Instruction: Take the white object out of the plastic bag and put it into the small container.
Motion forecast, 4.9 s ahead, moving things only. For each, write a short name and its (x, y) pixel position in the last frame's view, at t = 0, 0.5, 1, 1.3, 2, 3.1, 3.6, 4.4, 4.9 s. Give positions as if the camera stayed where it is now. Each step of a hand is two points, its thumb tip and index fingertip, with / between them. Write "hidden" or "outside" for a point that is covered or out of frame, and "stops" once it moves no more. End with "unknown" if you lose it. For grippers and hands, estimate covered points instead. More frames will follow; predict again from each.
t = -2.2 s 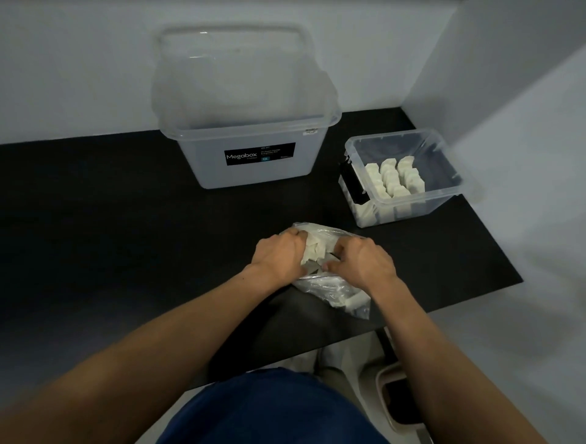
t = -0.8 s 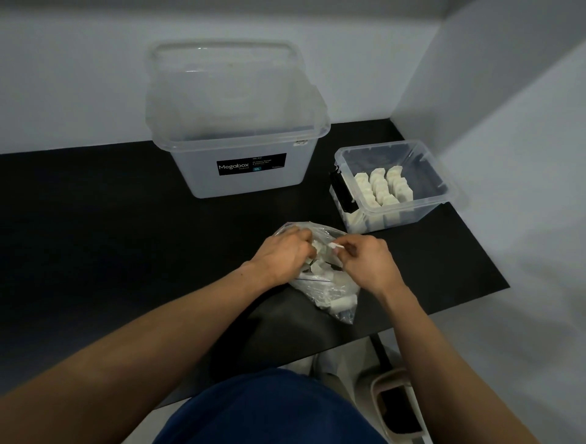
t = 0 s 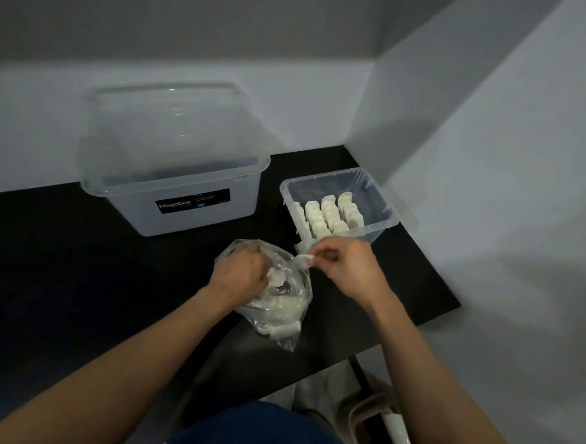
clear plastic bag: (273, 298) (278, 298) (278, 298) (278, 298) (278, 298) (278, 298) (265, 298) (259, 299) (264, 300)
white tea bag: (303, 262) (364, 206) (358, 222) (360, 224) hidden hidden hidden hidden hidden
white tea bag: (276, 277) (289, 210) (303, 185) (314, 183) (365, 219) hidden hidden hidden hidden
white tea bag: hidden hidden hidden hidden hidden hidden hidden (267, 274) (276, 286)
white tea bag: hidden hidden hidden hidden hidden hidden hidden (246, 264) (260, 271)
left hand: (263, 269)/(261, 276) (282, 217)/(279, 211) (303, 195)/(303, 176) (307, 175)/(313, 179) (363, 216)/(360, 216) (297, 196)/(300, 195) (256, 276)/(262, 263) (239, 265)/(245, 254) (255, 275)/(251, 275)
right hand: (309, 262)/(308, 256) (373, 197)/(367, 197) (366, 204)/(358, 201) (367, 203)/(358, 197) (380, 195)/(377, 180) (361, 199)/(361, 183) (280, 286)/(278, 275) (275, 265)/(273, 262) (284, 284)/(282, 280)

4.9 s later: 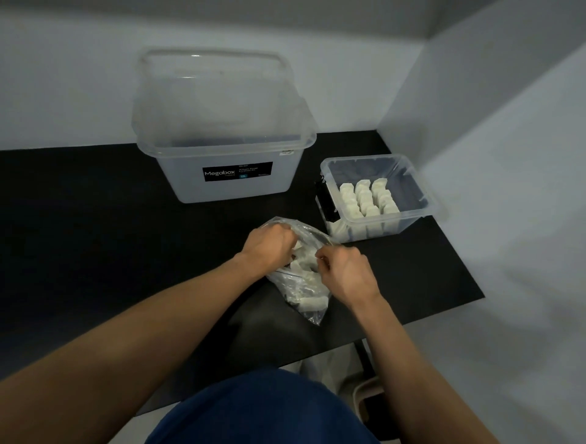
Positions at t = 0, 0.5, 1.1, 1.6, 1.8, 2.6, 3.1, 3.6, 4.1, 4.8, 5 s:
clear plastic bag: (300, 273) (303, 268) (303, 268) (303, 268) (303, 268) (303, 268) (303, 268) (291, 274) (290, 265) (302, 265) (303, 264)
white tea bag: (313, 260) (363, 178) (334, 189) (353, 187) (353, 187) hidden hidden hidden hidden hidden hidden
white tea bag: (297, 245) (309, 204) (310, 179) (344, 173) (355, 172) (334, 193) hidden hidden hidden hidden hidden
white tea bag: hidden hidden hidden hidden hidden hidden hidden hidden (287, 238) (323, 228) (363, 181)
left hand: (291, 248)/(287, 248) (305, 205)/(302, 206) (306, 169)/(305, 166) (344, 160)/(342, 159) (358, 161)/(357, 161) (354, 213)/(332, 167) (286, 240)/(288, 232) (273, 278)/(267, 259) (275, 254)/(261, 254) (285, 249)/(274, 252) (281, 238)/(274, 244)
right hand: (322, 259)/(319, 255) (381, 175)/(377, 172) (338, 178)/(335, 186) (356, 168)/(349, 154) (363, 168)/(357, 165) (338, 186)/(341, 190) (314, 245)/(306, 242) (288, 243)/(284, 240) (295, 236)/(295, 236) (337, 224)/(334, 219) (383, 176)/(378, 173)

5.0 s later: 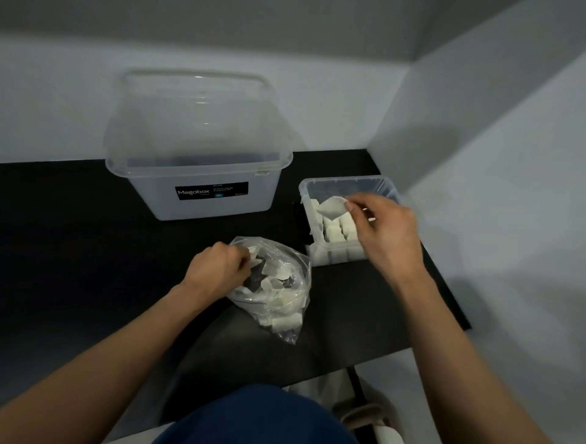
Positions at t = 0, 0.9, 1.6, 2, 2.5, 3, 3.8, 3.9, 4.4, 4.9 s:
clear plastic bag: (275, 288) (277, 295) (277, 295) (277, 295) (277, 295) (266, 299) (266, 304) (264, 303) stops
white tea bag: (252, 256) (295, 209) (326, 227) (317, 231) hidden hidden hidden hidden hidden hidden
white tea bag: hidden hidden hidden hidden hidden hidden (259, 281) (259, 278) (252, 282) (242, 279)
left hand: (253, 260)/(247, 266) (288, 226)/(290, 218) (329, 245)/(312, 213) (329, 245)/(310, 211) (243, 265)/(248, 257) (252, 291)/(239, 272) (255, 283)/(257, 277) (253, 283)/(257, 276) (251, 284)/(261, 269) (247, 290)/(251, 271)
right hand: (351, 203)/(348, 199) (328, 175)/(321, 179) (328, 218)/(327, 219) (318, 225)/(321, 222) (279, 266)/(272, 265) (286, 285)/(291, 276) (273, 289)/(277, 286) (267, 289)/(272, 285) (264, 282)/(269, 279) (256, 272)/(259, 275)

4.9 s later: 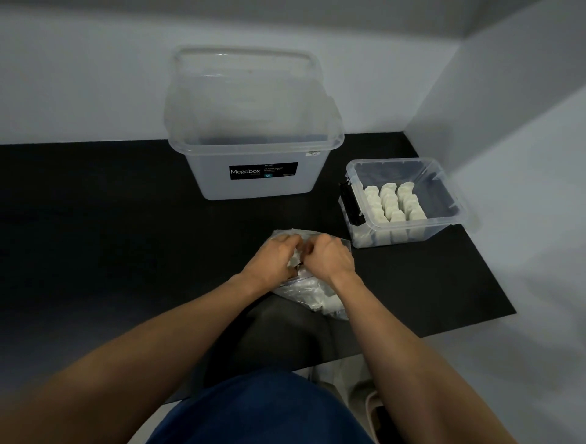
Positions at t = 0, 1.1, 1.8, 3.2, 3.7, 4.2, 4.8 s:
clear plastic bag: (309, 282) (316, 275) (316, 275) (316, 275) (309, 277) (299, 274) (307, 285)
white tea bag: (294, 259) (299, 235) (373, 190) (381, 218) hidden hidden hidden
white tea bag: hidden (288, 259) (288, 259) (288, 259) (288, 259) (278, 260) (311, 237)
left hand: (298, 270)/(302, 252) (301, 240)/(300, 230) (368, 180)/(371, 174) (340, 211)/(331, 191) (278, 269)/(267, 229) (270, 270)/(262, 233) (303, 247)/(306, 239)
right hand: (307, 253)/(308, 255) (401, 191)/(395, 191) (391, 181)/(382, 169) (390, 191)/(388, 188) (305, 268)/(297, 269) (284, 269)/(283, 268) (322, 232)/(315, 225)

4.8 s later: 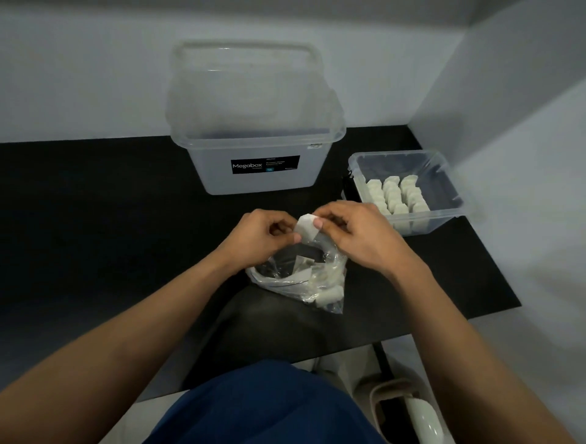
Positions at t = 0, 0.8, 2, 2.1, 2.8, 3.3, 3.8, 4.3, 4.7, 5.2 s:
clear plastic bag: (304, 275) (308, 267) (332, 264) (332, 264) (332, 264) (332, 264) (332, 264) (303, 260) (305, 268) (310, 272)
white tea bag: (308, 227) (401, 173) hidden hidden (383, 176) (383, 176) (383, 176) hidden hidden hidden
white tea bag: hidden (305, 261) (349, 178) (362, 179) (416, 150) (377, 191) stops
left hand: (300, 238)/(303, 229) (308, 263)/(311, 256) (344, 185)/(341, 177) (359, 187)/(356, 178) (403, 183)/(394, 169) (390, 211)/(365, 180) (376, 207)/(363, 182) (290, 264)/(298, 264) (309, 289)/(292, 259) (304, 263)/(311, 263)
right hand: (318, 221)/(311, 215) (409, 166)/(404, 167) (374, 172)/(367, 165) (379, 171)/(373, 165) (434, 137)/(427, 138) (385, 182)/(382, 183) (397, 169)/(397, 169) (310, 256)/(304, 258) (324, 271)/(329, 264) (320, 272)/(320, 261)

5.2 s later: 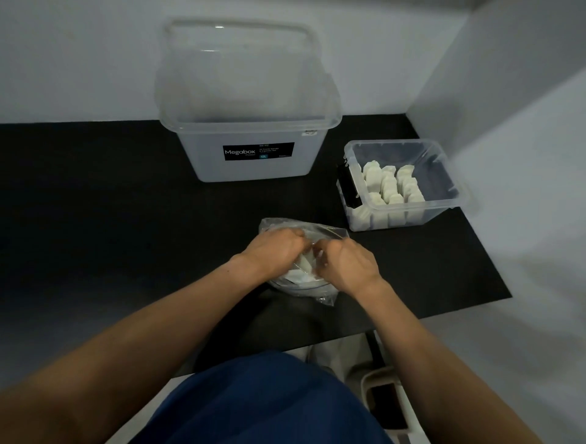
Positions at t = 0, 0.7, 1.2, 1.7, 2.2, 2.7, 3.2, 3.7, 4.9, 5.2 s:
white tea bag: hidden (318, 260) (317, 206) (325, 194) (395, 149) (373, 185) (399, 179) hidden hidden hidden
white tea bag: hidden (304, 261) (284, 205) (312, 203) (339, 178) (353, 164) (383, 168) (390, 178) (374, 188) (374, 188)
left hand: (299, 253)/(306, 253) (297, 252)/(293, 255) (282, 211)/(285, 198) (318, 212)/(316, 195) (342, 189)/(339, 178) (356, 179)/(352, 170) (381, 180)/(377, 171) (386, 206)/(357, 167) (293, 263)/(288, 256) (295, 262)/(301, 250)
right hand: (315, 262)/(316, 251) (324, 256)/(315, 247) (319, 219)/(323, 215) (328, 203)/(334, 184) (412, 146)/(411, 141) (378, 177)/(379, 177) (394, 156)/(386, 150) (397, 166)/(392, 166) (319, 257)/(322, 257) (309, 272)/(312, 250)

